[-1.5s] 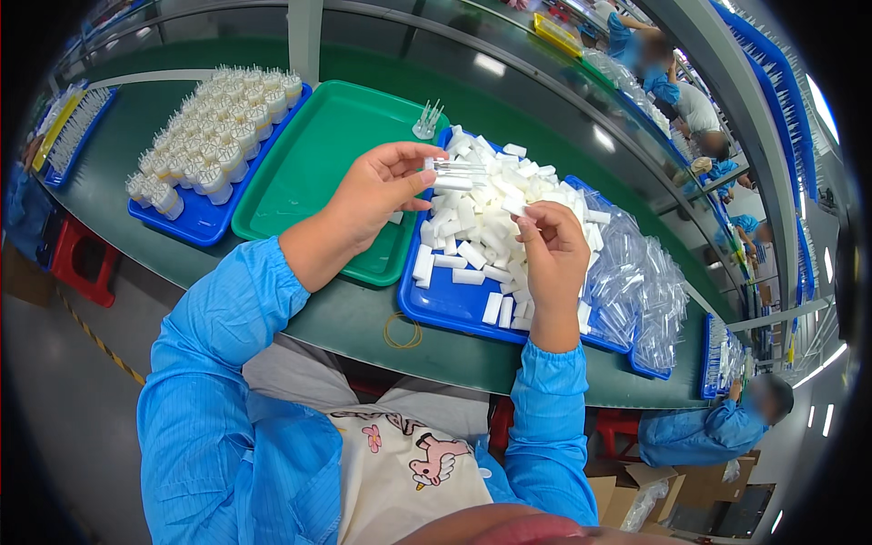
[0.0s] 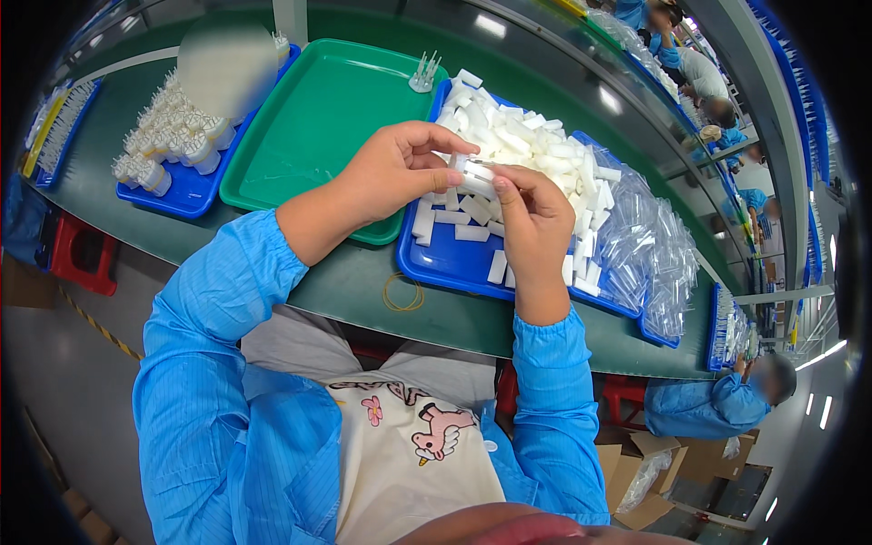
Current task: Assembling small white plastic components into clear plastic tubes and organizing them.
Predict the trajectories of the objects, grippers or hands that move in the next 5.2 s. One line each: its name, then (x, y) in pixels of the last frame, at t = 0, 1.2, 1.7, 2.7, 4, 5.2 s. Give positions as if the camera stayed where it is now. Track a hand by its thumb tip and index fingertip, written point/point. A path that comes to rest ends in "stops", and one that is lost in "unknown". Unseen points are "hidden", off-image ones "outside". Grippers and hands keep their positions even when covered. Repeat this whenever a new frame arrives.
clear plastic pronged holder with white inserts: (467, 174) (460, 145) (467, 148) (465, 156) (462, 178) (431, 134)
small white plastic piece: hidden (480, 40) (518, 162) (516, 164) (480, 177) hidden
left hand: (459, 178)/(472, 152) (449, 152)/(450, 136) (448, 151)/(459, 126) (440, 164)/(456, 135) (453, 192)/(461, 172) (416, 129)/(422, 114)
right hand: (496, 184)/(496, 175) (481, 44)/(490, 50) (525, 177)/(528, 158) (532, 172)/(542, 149) (490, 190)/(494, 182) (470, 453)/(456, 452)

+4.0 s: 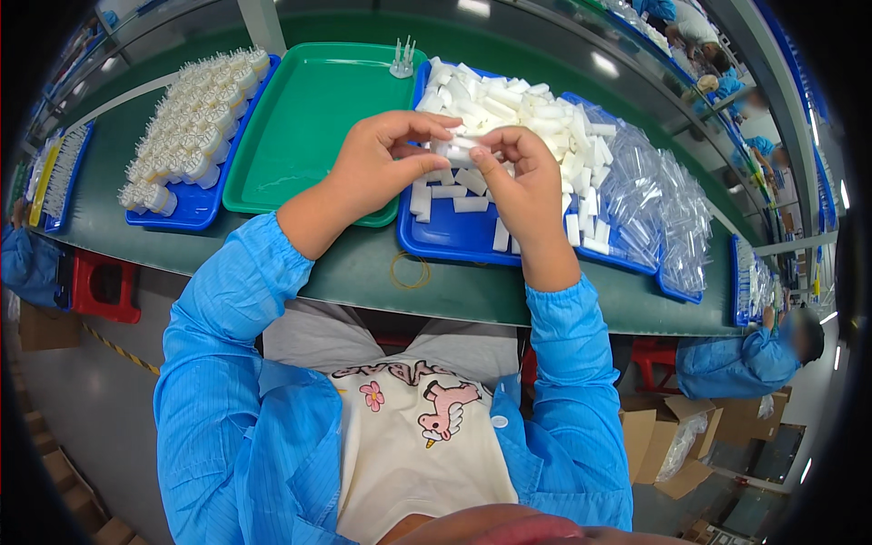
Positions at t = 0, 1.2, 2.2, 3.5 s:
clear plastic pronged holder with white inserts: (450, 147) (413, 111) (430, 126) (435, 131)
left hand: (442, 162)/(447, 141) (396, 108)/(401, 93) (415, 118)/(419, 103) (419, 124)/(419, 106)
right hand: (478, 154)/(482, 146) (505, 427)/(491, 428) (504, 431)/(507, 421) (501, 429)/(498, 419)

